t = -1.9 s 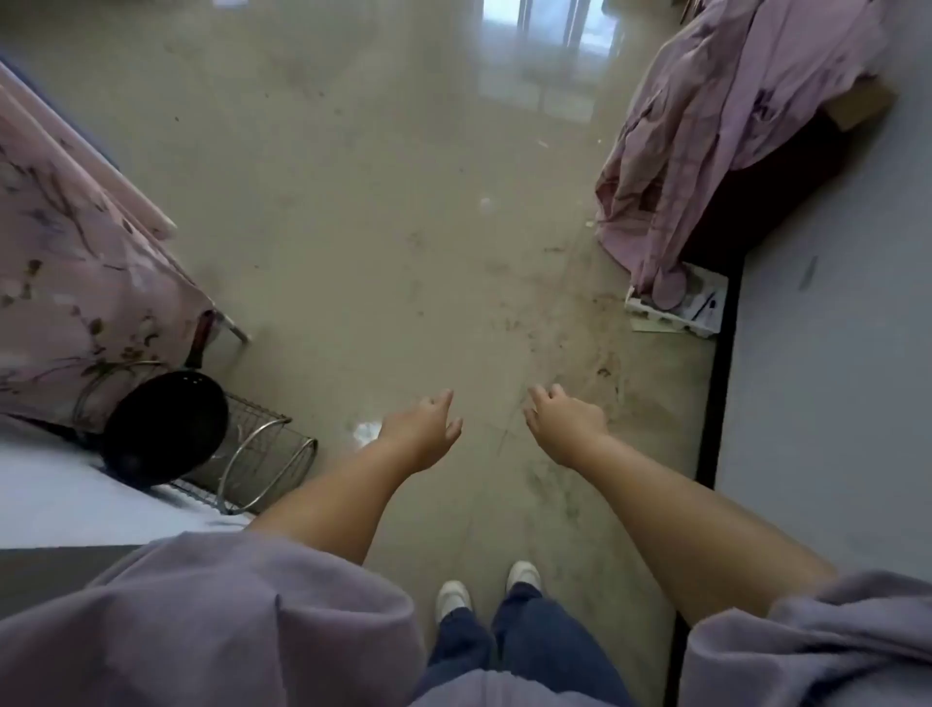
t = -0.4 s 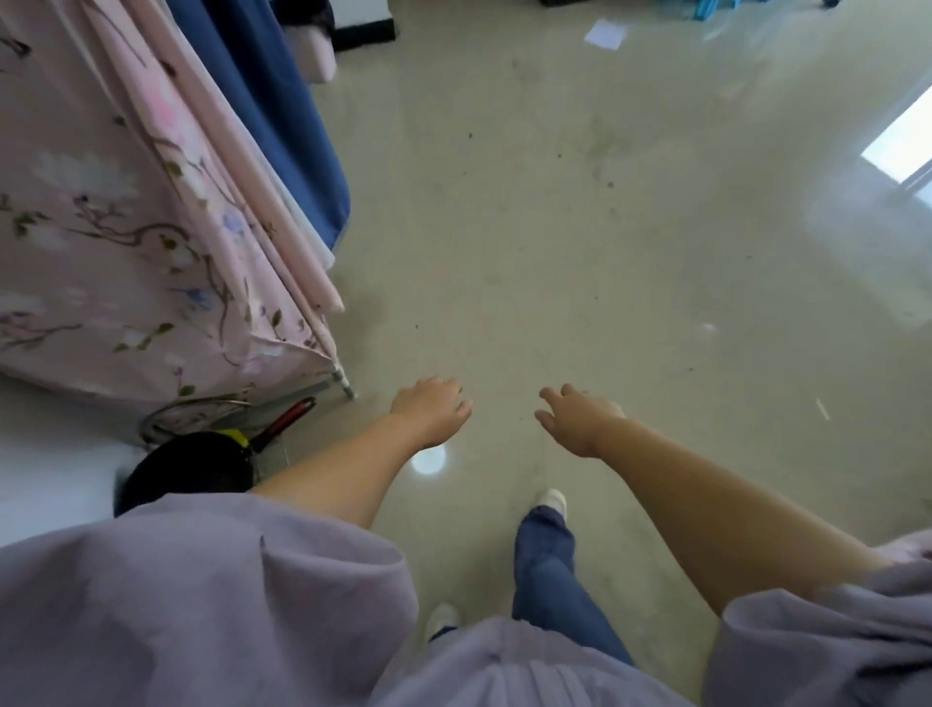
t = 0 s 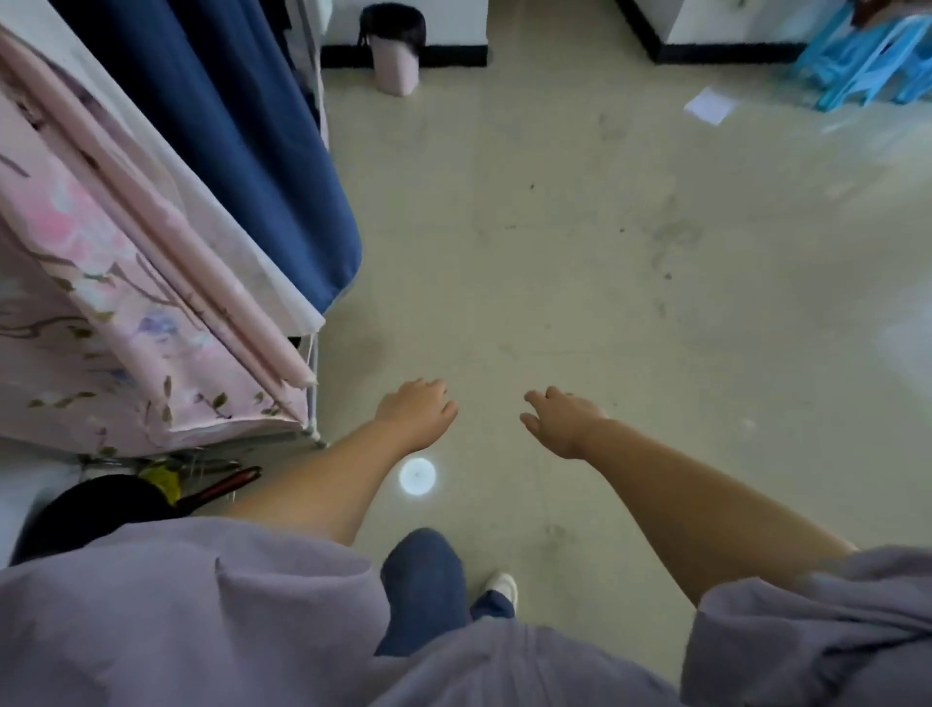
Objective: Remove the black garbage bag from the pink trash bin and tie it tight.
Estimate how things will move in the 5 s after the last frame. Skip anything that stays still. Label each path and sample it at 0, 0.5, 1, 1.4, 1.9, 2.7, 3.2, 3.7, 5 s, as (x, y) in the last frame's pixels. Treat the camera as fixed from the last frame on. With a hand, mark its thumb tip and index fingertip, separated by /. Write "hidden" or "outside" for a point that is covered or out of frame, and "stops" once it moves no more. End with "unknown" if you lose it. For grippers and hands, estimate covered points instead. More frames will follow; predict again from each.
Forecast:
left hand: (447, 401)/(436, 401) (450, 197)/(440, 204) (475, 98)/(463, 111) (464, 49)/(454, 65) outside (399, 21)/(396, 30) (380, 37)/(384, 42) (396, 37)/(404, 44) (395, 24)/(396, 23)
right hand: (523, 411)/(529, 394) (503, 201)/(508, 202) (520, 103)/(525, 116) (510, 52)/(514, 66) outside (428, 16)/(432, 26) (415, 40)/(410, 52) (419, 32)/(416, 39) (420, 21)/(421, 23)

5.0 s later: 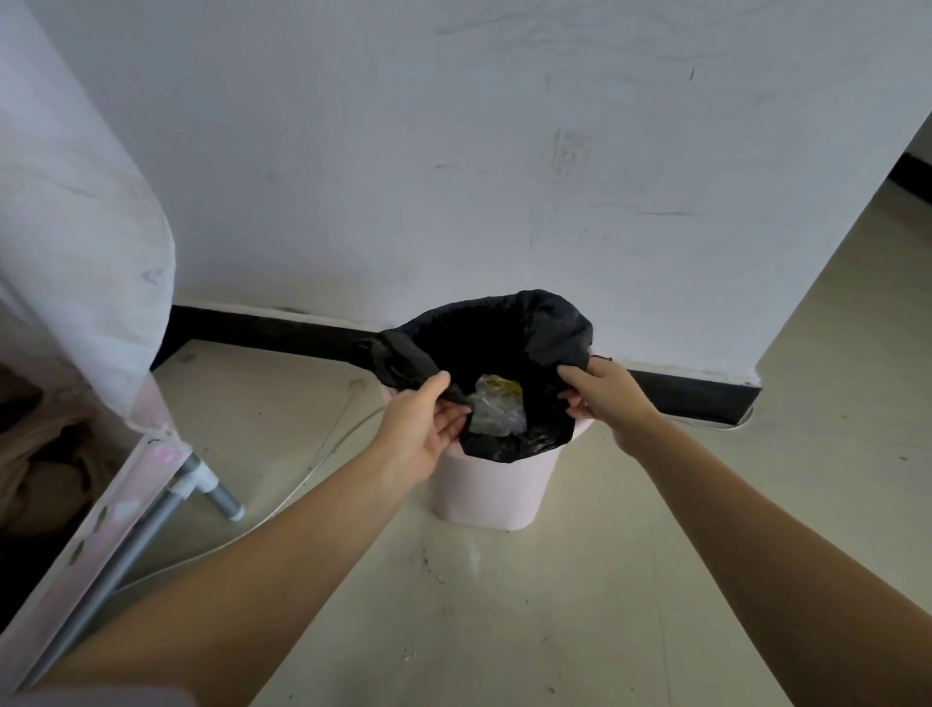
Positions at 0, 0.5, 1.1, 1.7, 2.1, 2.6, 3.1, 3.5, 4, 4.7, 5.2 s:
black garbage bag: (488, 367) (485, 362) (502, 374) (490, 374) (509, 389) (484, 397) (493, 432) (484, 424) (547, 259) (590, 535) (604, 545)
pink trash bin: (491, 478) (488, 468) (489, 461) (490, 465) (491, 474) (479, 484) (478, 489) (477, 494) (440, 421) (448, 382) (455, 384)
left hand: (450, 375)/(452, 376) (496, 363)/(508, 363) (446, 364)/(459, 342) (454, 354)/(457, 363) (456, 372)/(478, 361) (503, 378)/(508, 408) (477, 387)/(508, 388) (425, 365)/(427, 331) (376, 412)/(369, 402) (415, 385)/(441, 393) (587, 438)/(600, 441)
right hand: (558, 371)/(559, 381) (521, 397)/(542, 405) (584, 360)/(582, 365) (534, 412)/(533, 427) (574, 389)/(540, 377) (492, 418)/(493, 401) (507, 398)/(522, 347) (506, 362)/(503, 370) (641, 205)/(648, 193) (582, 441)/(580, 455) (639, 505)/(609, 441)

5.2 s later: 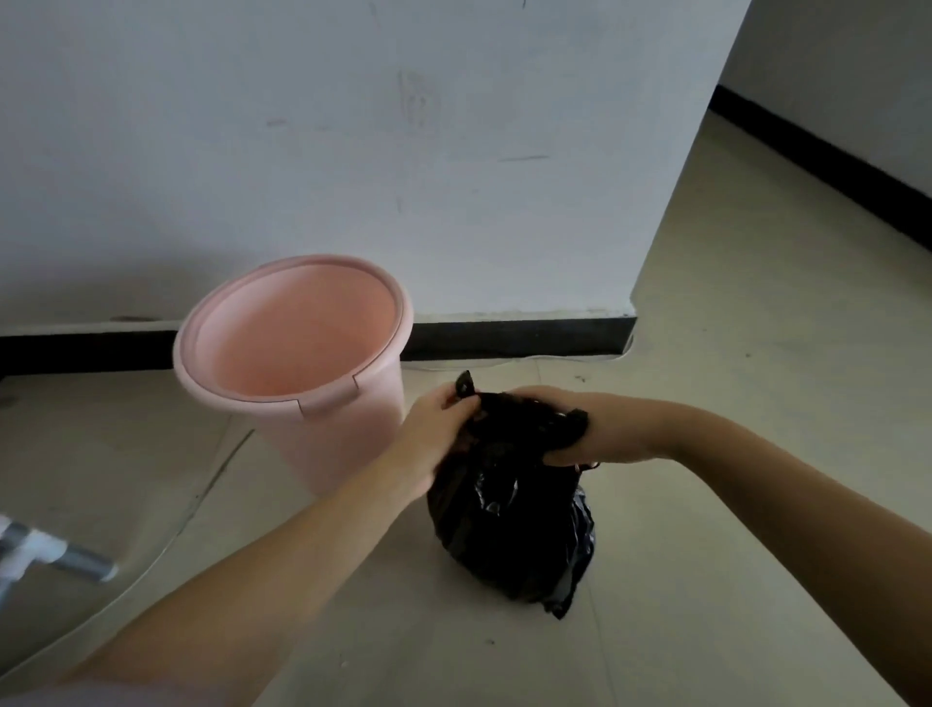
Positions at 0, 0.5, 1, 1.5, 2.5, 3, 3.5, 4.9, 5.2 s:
black garbage bag: (511, 503) (493, 474) (503, 463) (514, 523) (509, 513) (527, 513) (498, 519) (508, 566) (519, 571)
left hand: (481, 400)/(493, 401) (415, 300)/(419, 309) (389, 252)/(414, 245) (565, 334)/(602, 329) (551, 426)/(547, 366) (511, 394)/(527, 418) (448, 402)/(461, 414) (513, 432)/(542, 405) (527, 441)/(538, 433)
right hand: (536, 456)/(501, 400) (584, 404)/(589, 412) (590, 270)/(581, 282) (504, 382)/(517, 408) (522, 322)/(514, 370) (532, 395)/(524, 384) (543, 372)/(529, 342) (517, 425)/(523, 447) (532, 422)/(546, 434)

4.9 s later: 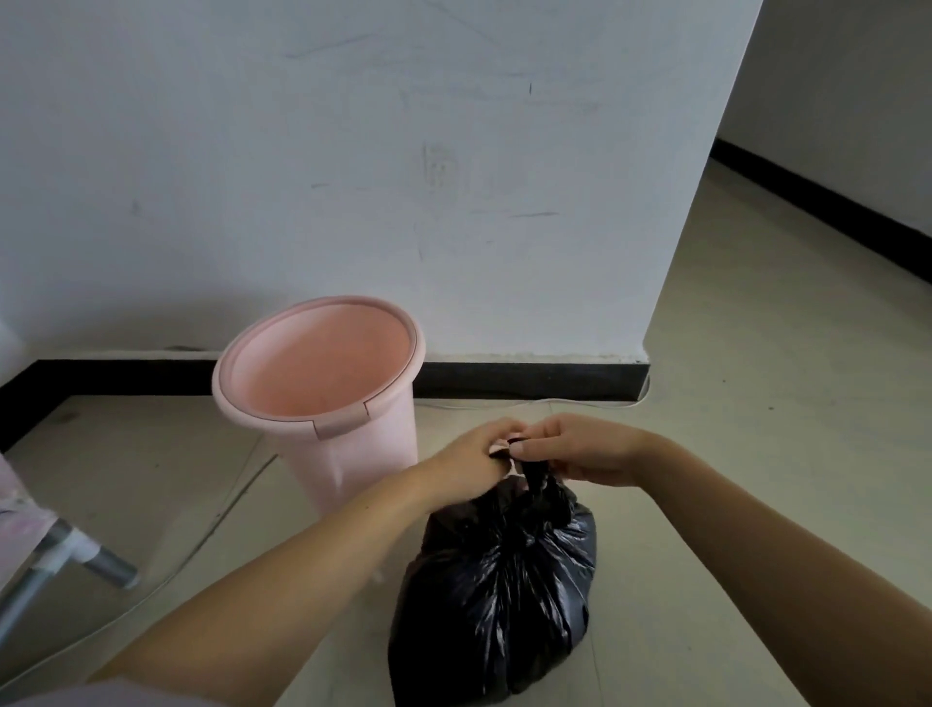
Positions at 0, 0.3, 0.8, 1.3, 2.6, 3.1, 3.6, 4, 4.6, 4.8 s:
black garbage bag: (492, 590) (501, 596) (522, 606) (520, 594) hidden hidden hidden hidden hidden hidden
left hand: (506, 461)/(536, 438) (518, 470)/(530, 464) (514, 483)/(493, 506) (513, 538)/(480, 553) unknown
right hand: (505, 451)/(511, 474) (520, 450)/(532, 460) (518, 495)/(533, 505) (518, 546)/(536, 556) unknown

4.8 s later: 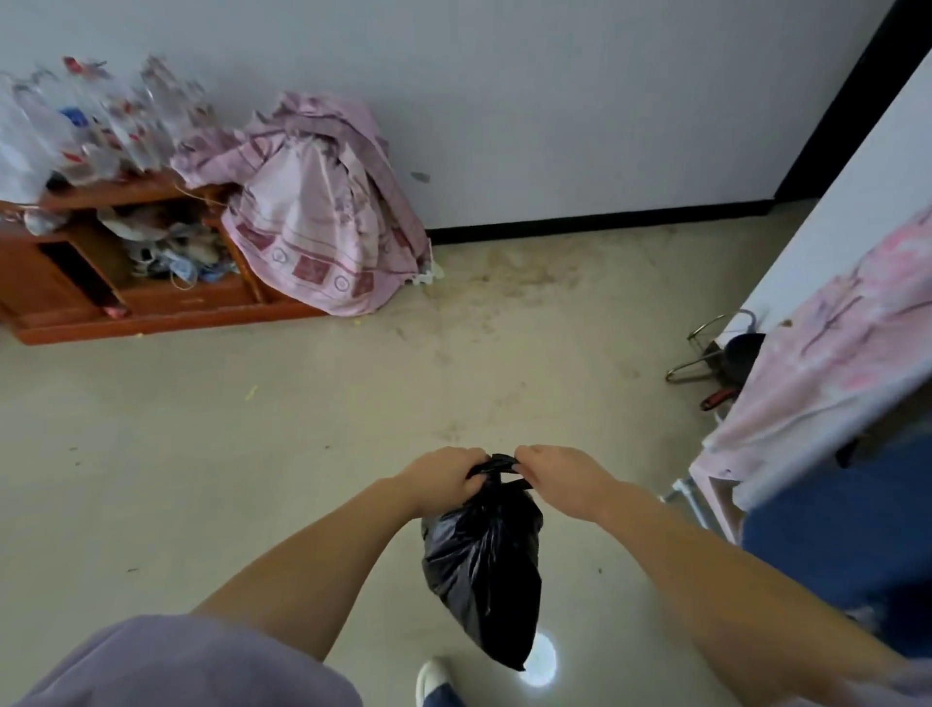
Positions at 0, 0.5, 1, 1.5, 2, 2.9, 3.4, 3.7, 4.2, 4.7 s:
black garbage bag: (486, 561) (493, 407) (528, 308) (554, 236) (635, 214) (725, 182) (761, 180) (770, 175) (751, 212) (737, 232)
left hand: (485, 473)/(482, 473) (492, 299)/(483, 300) (537, 203)/(528, 207) (587, 142)/(581, 152) (658, 122)/(649, 124) (764, 100)/(756, 105) (803, 101)/(794, 106) (812, 102)/(809, 110) (765, 140)/(765, 145) (749, 139)/(744, 141)
right hand: (514, 460)/(525, 466) (514, 292)/(523, 303) (550, 203)/(557, 212) (599, 142)/(603, 153) (668, 122)/(670, 131) (774, 99)/(774, 110) (815, 97)/(813, 108) (822, 97)/(821, 106) (777, 153)/(774, 161) (760, 190)/(764, 192)

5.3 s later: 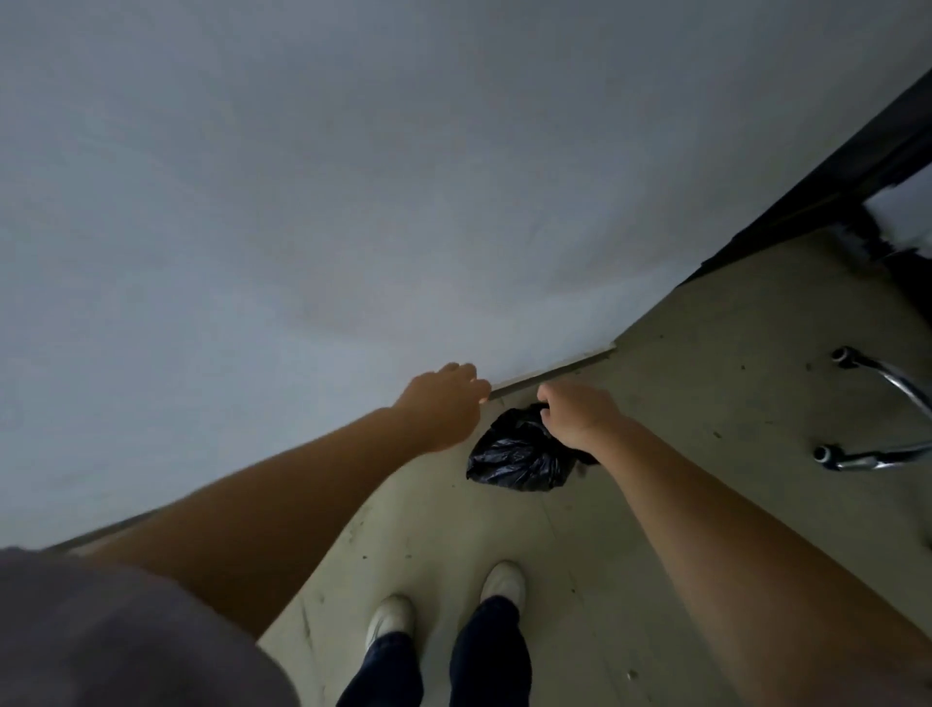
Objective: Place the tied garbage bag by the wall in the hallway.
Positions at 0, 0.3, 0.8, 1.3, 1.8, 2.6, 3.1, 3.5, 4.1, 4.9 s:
left hand: (475, 400)/(483, 390) (364, 436)/(384, 424) outside/(195, 656) outside unknown
right hand: (545, 400)/(544, 393) (475, 394)/(473, 392) (274, 546)/(271, 537) outside unknown

